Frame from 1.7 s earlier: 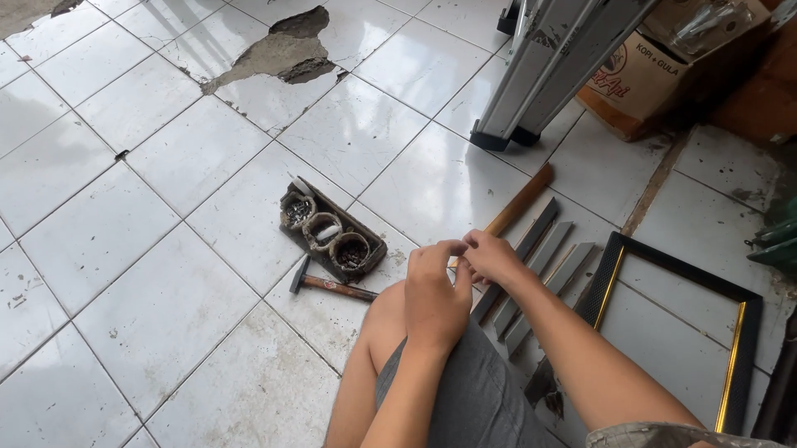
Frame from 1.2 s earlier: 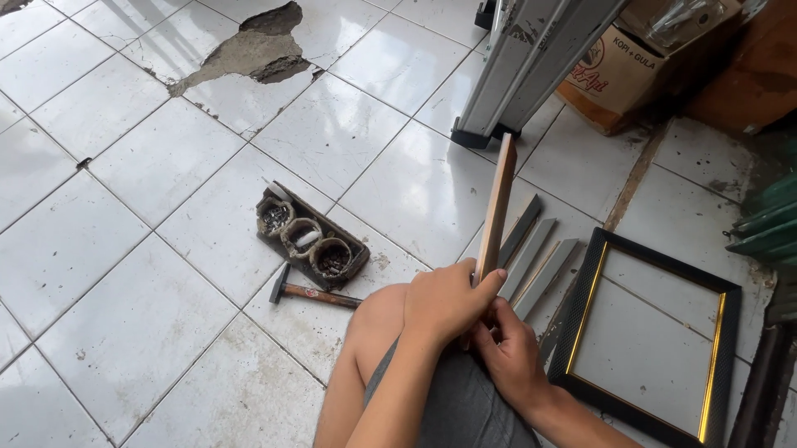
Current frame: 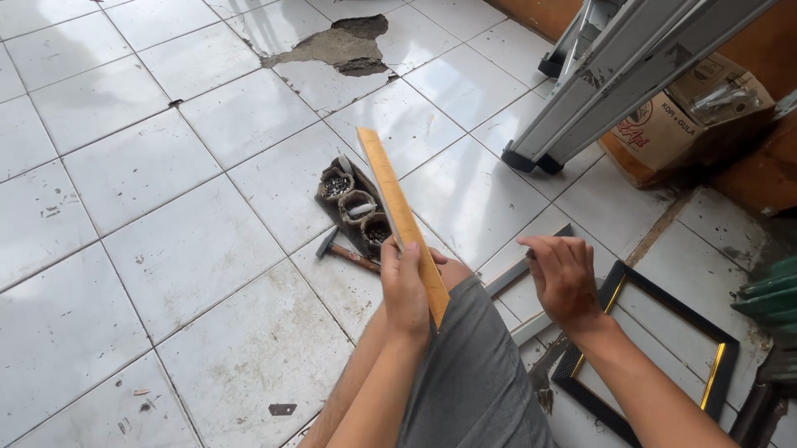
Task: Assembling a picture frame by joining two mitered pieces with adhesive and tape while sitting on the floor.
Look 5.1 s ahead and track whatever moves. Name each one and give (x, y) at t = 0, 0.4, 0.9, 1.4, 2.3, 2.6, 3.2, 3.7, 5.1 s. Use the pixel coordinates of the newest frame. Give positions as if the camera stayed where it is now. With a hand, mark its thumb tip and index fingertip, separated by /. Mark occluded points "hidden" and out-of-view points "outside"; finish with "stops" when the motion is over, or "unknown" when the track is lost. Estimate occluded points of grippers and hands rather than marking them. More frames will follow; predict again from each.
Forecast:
gold mitered frame piece: (403, 227) (82, 358) (173, 355) (183, 357) (156, 359) (154, 360) (158, 370) (164, 371) (142, 393)
gold mitered frame piece: (533, 259) (366, 171) (307, 313) (250, 315) (250, 315) (250, 315) (250, 315) (250, 315) (212, 298)
left hand: (412, 244)/(416, 233) (138, 358)/(122, 349) (200, 347)/(190, 355) (213, 350)/(200, 359) (248, 339)/(236, 337) (248, 340)/(244, 336) (215, 355)/(220, 356) (194, 352)/(180, 340) (223, 359)/(218, 337)
right hand: (525, 258)/(522, 241) (338, 154)/(336, 103) (256, 292)/(254, 277) (239, 339)/(244, 340) (240, 302)/(231, 326) (239, 303)/(234, 324) (232, 364)/(236, 343) (252, 356)/(245, 333) (246, 282)/(253, 282)

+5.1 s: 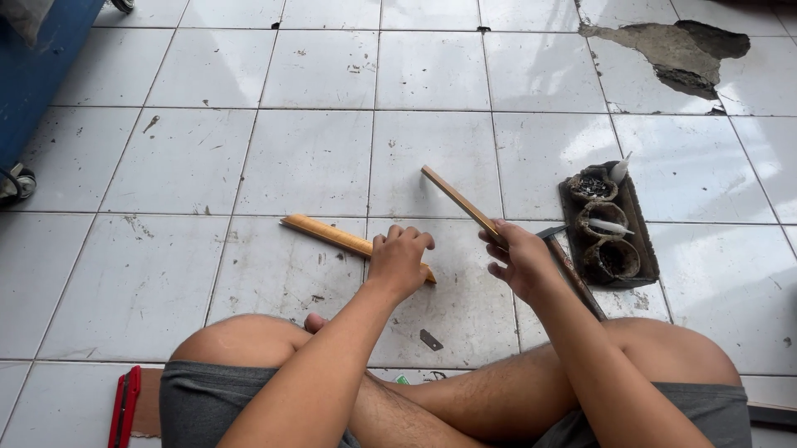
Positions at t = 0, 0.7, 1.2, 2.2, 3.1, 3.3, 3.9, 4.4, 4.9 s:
gold mitered frame piece: (357, 246) (367, 256) (366, 258) (367, 258) (365, 262) stops
gold mitered frame piece: (479, 219) (463, 210) (458, 215) (459, 217) (457, 219) stops
left hand: (422, 266)/(428, 247) (435, 281)/(434, 265) (436, 281)/(436, 268) (436, 281)/(438, 267) (436, 283)/(436, 270) (437, 285)/(437, 270) (440, 289)/(439, 271) (444, 291)/(455, 269) (445, 291)/(451, 285)
right hand: (497, 222)/(489, 224) (452, 261)/(462, 260) (454, 263)/(456, 276) (453, 265)/(456, 284) (456, 264)/(459, 285) (454, 265)/(460, 286) (453, 269)/(458, 287) (458, 289)/(459, 289) (468, 302)/(459, 298)

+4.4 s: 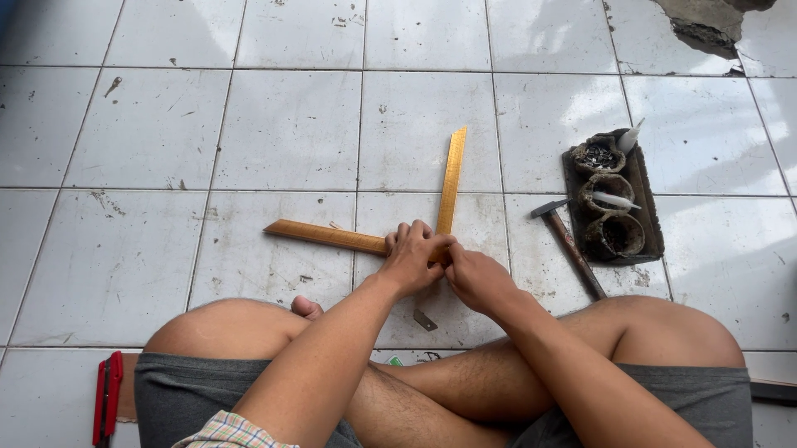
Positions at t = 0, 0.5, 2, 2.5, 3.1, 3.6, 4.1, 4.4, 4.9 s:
small white glue bottle: (614, 200) (614, 200) (614, 200) (614, 200) (615, 197) (545, 229) (531, 243) stops
left hand: (438, 267)/(451, 245) (439, 268)/(446, 261) (438, 267)/(445, 263) (435, 266)/(447, 263) (437, 264)/(450, 260) (437, 268)/(445, 227) (431, 268)/(437, 223) (423, 260)/(431, 213) (388, 262)/(383, 252)
right hand: (453, 266)/(454, 265) (464, 281)/(455, 276) (472, 292)/(461, 276) (679, 177)/(676, 168) (642, 206)/(636, 201) (556, 231)/(554, 226) (542, 247)/(545, 237) (554, 236)/(560, 219) (479, 228)/(489, 265)

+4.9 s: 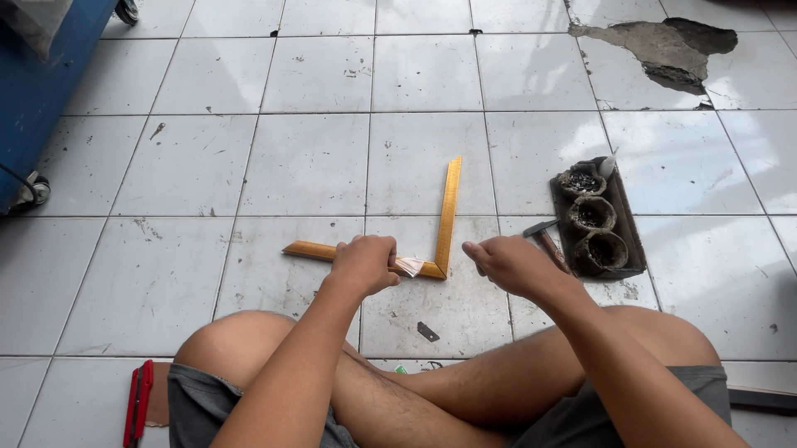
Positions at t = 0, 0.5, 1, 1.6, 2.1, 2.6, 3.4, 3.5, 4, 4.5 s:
left hand: (393, 276)/(389, 267) (431, 282)/(426, 253) (436, 276)/(434, 259) stops
right hand: (471, 243)/(483, 276) (457, 256)/(461, 277) (451, 257)/(451, 276) stops

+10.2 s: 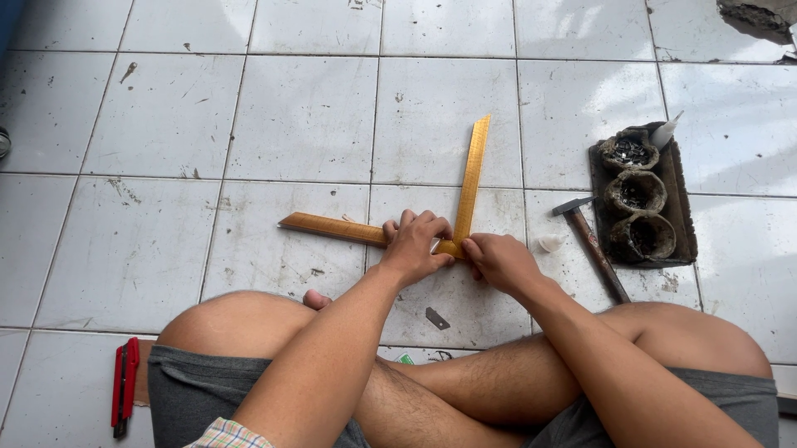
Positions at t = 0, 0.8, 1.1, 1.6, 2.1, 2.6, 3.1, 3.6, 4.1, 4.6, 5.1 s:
left hand: (450, 259)/(450, 242) (450, 260)/(449, 241) (451, 259)/(449, 240) (451, 259)/(449, 241) (451, 259)/(455, 236) (450, 256)/(468, 243) (453, 258)/(468, 248) (454, 258)/(469, 249) (452, 258)/(469, 249) (450, 257)/(471, 248) (451, 259)/(471, 233)
right hand: (467, 238)/(469, 263) (466, 240)/(469, 264) (466, 239)/(469, 265) (465, 239)/(469, 265) (467, 240)/(471, 267) (470, 244)/(471, 265) (475, 257)/(469, 264) (477, 256)/(467, 267) (479, 256)/(471, 270) (474, 240)/(472, 268) (470, 237)/(474, 264)

